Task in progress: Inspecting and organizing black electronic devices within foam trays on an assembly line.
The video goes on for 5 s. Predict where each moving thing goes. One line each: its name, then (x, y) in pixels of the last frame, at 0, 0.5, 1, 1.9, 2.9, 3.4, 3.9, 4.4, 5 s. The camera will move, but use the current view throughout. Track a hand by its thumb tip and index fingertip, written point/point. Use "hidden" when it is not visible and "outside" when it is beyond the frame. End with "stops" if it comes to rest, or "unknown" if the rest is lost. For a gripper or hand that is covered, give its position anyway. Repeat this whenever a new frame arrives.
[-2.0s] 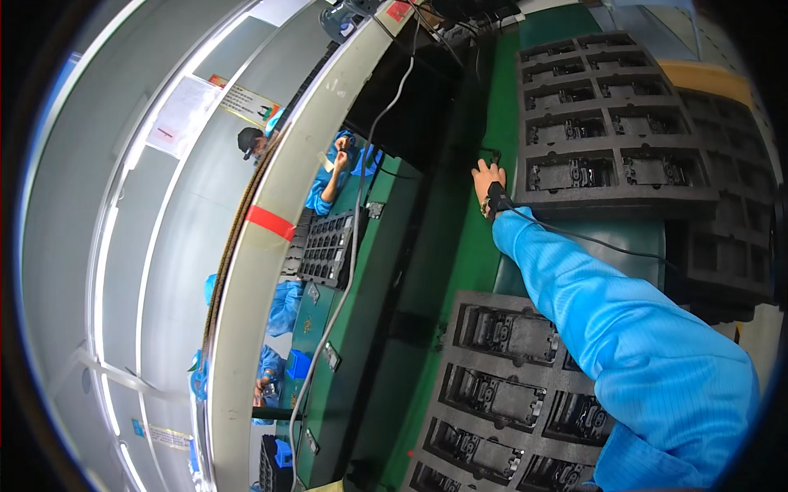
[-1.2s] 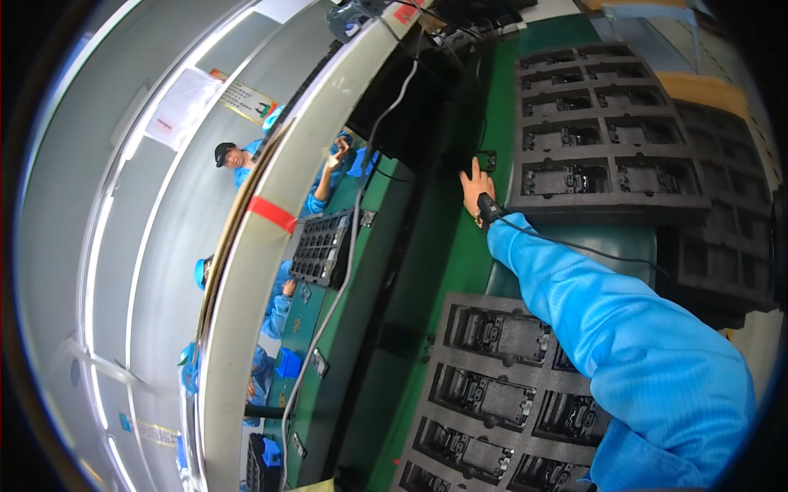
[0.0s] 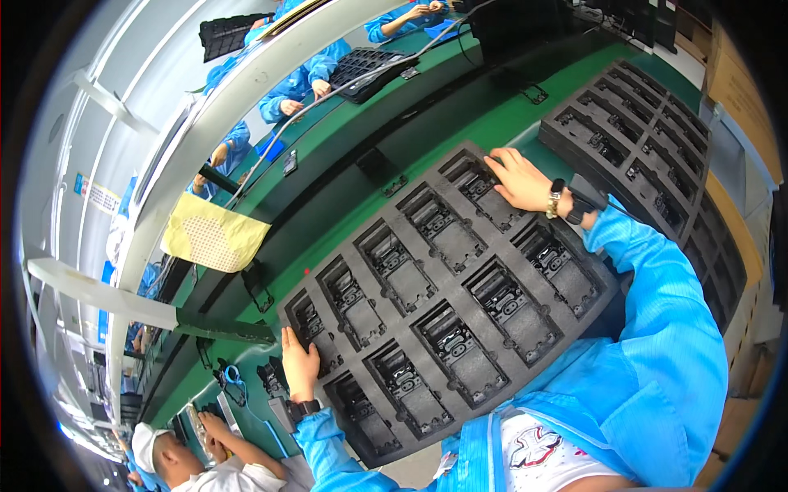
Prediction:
black plastic device housing: (522, 89) (522, 89) (522, 89) (522, 89) (522, 89) (522, 89) (522, 89) (522, 89) (460, 100)
black plastic device housing: (483, 191) (476, 187) (475, 160) (386, 213) (385, 222) (391, 218) (384, 250) (393, 239) (385, 235)
black plastic device housing: (310, 327) (304, 327) (249, 310) (329, 220) (330, 226) (354, 228) (354, 230) (343, 236) (341, 249)
left hand: (311, 346)/(286, 327) (304, 338)/(294, 330) (276, 332)/(266, 307) (322, 271)/(352, 244) (327, 271)/(355, 245) (332, 274)/(351, 250) (371, 274)/(351, 257) (338, 294)/(363, 248) (355, 286)/(371, 247)
right hand: (500, 186)/(488, 157) (499, 180)/(487, 168) (493, 153)/(478, 145) (403, 230)/(383, 222) (409, 211)/(383, 230) (406, 205)/(391, 209) (393, 273)/(382, 242) (392, 251)/(397, 215) (482, 103)/(475, 94)

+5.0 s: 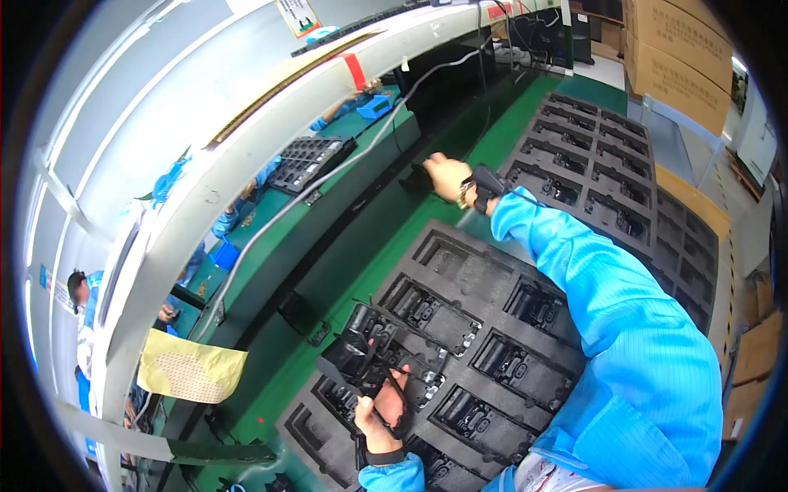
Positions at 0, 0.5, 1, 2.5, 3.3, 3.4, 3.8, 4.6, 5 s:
black plastic device housing: (421, 180) (381, 229) stops
black plastic device housing: (384, 338) (383, 335) (378, 334) (370, 320) (382, 343) stops
left hand: (367, 396)/(367, 350) (364, 394)/(379, 365) (348, 403)/(365, 347) (322, 394)/(338, 352) (389, 373)/(358, 358) (389, 373)/(359, 358) (384, 372)/(360, 359) (382, 374)/(363, 361) (377, 375)/(363, 360)
right hand: (438, 177)/(430, 169) (462, 158)/(466, 156) (387, 325)/(384, 328) (394, 310)/(380, 315) (401, 362)/(384, 349) (401, 361)/(384, 349) (395, 348)/(386, 352) (392, 351)/(386, 355) (392, 354)/(385, 355)

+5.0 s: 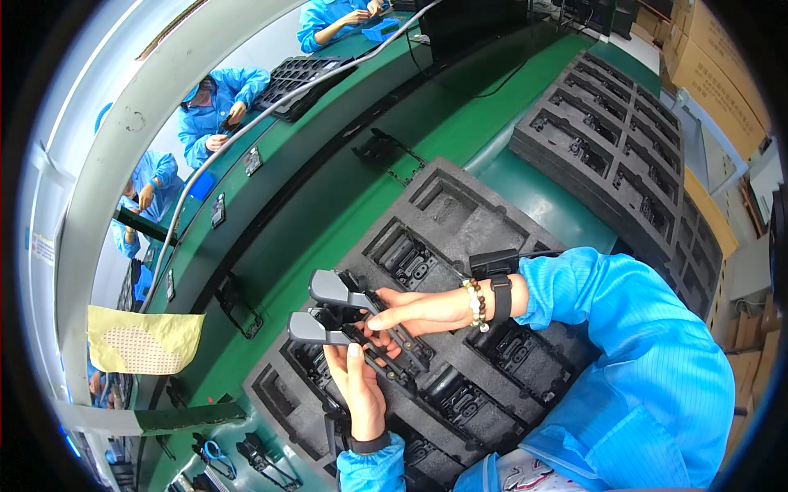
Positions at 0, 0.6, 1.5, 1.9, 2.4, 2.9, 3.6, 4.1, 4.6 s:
black plastic device housing: (361, 304) (358, 303) (357, 277) (362, 273) (360, 271) (359, 276) (362, 279) (364, 278) (377, 266)
black plastic device housing: (335, 337) (339, 336) (316, 341) (319, 335) (316, 335) (320, 335) (323, 335) (328, 334) (335, 328)
left hand: (354, 343)/(338, 320) (357, 341)/(336, 319) (305, 347)/(311, 336) (293, 356)/(303, 318) (291, 358)/(305, 315) (294, 354)/(305, 314) (299, 352)/(310, 313) (305, 351)/(312, 313) (340, 348)/(319, 327)
right hand: (373, 323)/(364, 319) (373, 319)/(361, 318) (379, 252)/(351, 285) (384, 250)/(357, 270) (384, 256)/(360, 262) (382, 258)/(357, 263) (383, 259)/(358, 261) (384, 258)/(358, 261) (380, 261)/(356, 284)

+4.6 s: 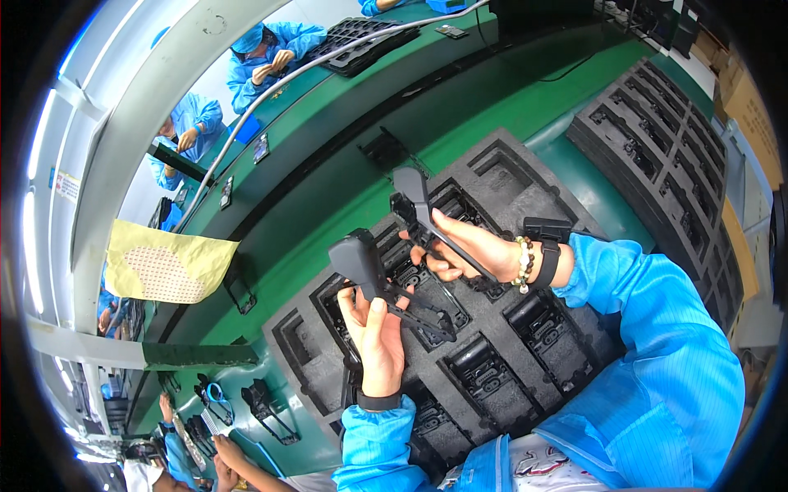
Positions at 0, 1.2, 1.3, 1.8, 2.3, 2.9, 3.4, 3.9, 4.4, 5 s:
black plastic device housing: (428, 221) (438, 275) (436, 283) (428, 295) (420, 223) (450, 121) (492, 87) (509, 94) (514, 93) (537, 86)
black plastic device housing: (376, 277) (372, 318) (378, 327) (369, 334) (365, 298) (360, 292) (371, 288) (380, 285) (370, 301) (346, 308)
left hand: (378, 298)/(358, 275) (405, 343)/(337, 286) (412, 347)/(337, 284) (414, 352)/(340, 286) (343, 326)/(334, 271) (339, 296)/(338, 264) (358, 298)/(344, 263) (354, 296)/(348, 284) (351, 301)/(340, 268) (313, 290)/(345, 279)
right hand: (434, 216)/(403, 238) (468, 297)/(403, 239) (469, 295)/(403, 245) (469, 296)/(399, 251) (432, 206)/(400, 249) (459, 112)/(452, 113) (503, 82)/(502, 83) (526, 98)/(528, 89) (456, 87)/(450, 80) unknown

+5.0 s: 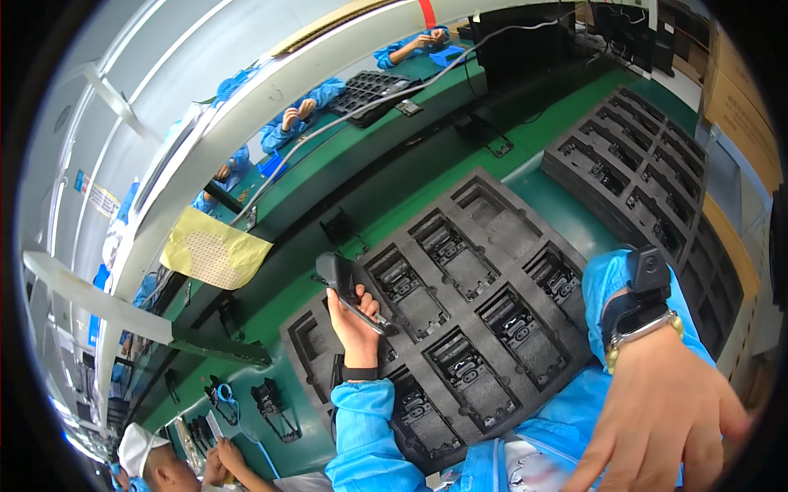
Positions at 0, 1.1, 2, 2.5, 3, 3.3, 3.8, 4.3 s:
black plastic device housing: (348, 289) (352, 286) (485, 155) (505, 139) (527, 124) (530, 122) (513, 125) (513, 125)
left hand: (326, 290)/(352, 285) (337, 296)/(357, 291) (362, 293)/(360, 265) (358, 295)/(358, 268) (364, 295)/(362, 268) (363, 295)/(361, 267) (370, 287)/(368, 267) (388, 323)/(361, 303)

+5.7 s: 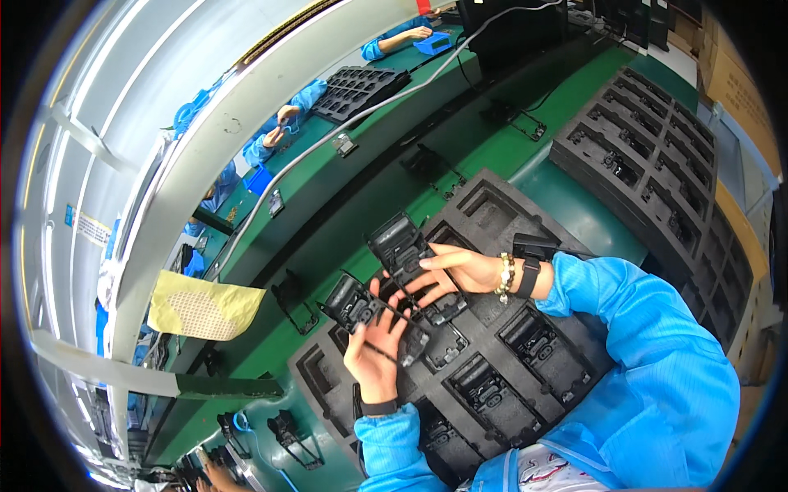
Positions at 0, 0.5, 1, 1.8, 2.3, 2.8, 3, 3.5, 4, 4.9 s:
black plastic device housing: (411, 262) (412, 271) (411, 271) (415, 259) (407, 286) (410, 287) (410, 287) (418, 270) (408, 256) (410, 260)
black plastic device housing: (367, 316) (369, 317) (377, 313) (373, 321) (386, 318) (387, 319) (387, 318) (369, 327) (350, 316) (369, 310)
left hand: (357, 322)/(363, 286) (338, 323)/(368, 290) (346, 321)/(374, 289) (371, 324)/(352, 301) (411, 325)/(348, 305) (391, 318)/(363, 303) (390, 315)/(366, 304) (358, 323)/(371, 305) (343, 324)/(355, 319) (354, 318)/(362, 311)
right hand: (422, 261)/(396, 258) (432, 249)/(401, 274) (429, 244)/(397, 269) (434, 239)/(409, 258) (429, 313)/(397, 271) (424, 297)/(403, 279) (419, 293)/(407, 288) (427, 248)/(399, 280) (430, 237)/(409, 255) (430, 240)/(412, 257)

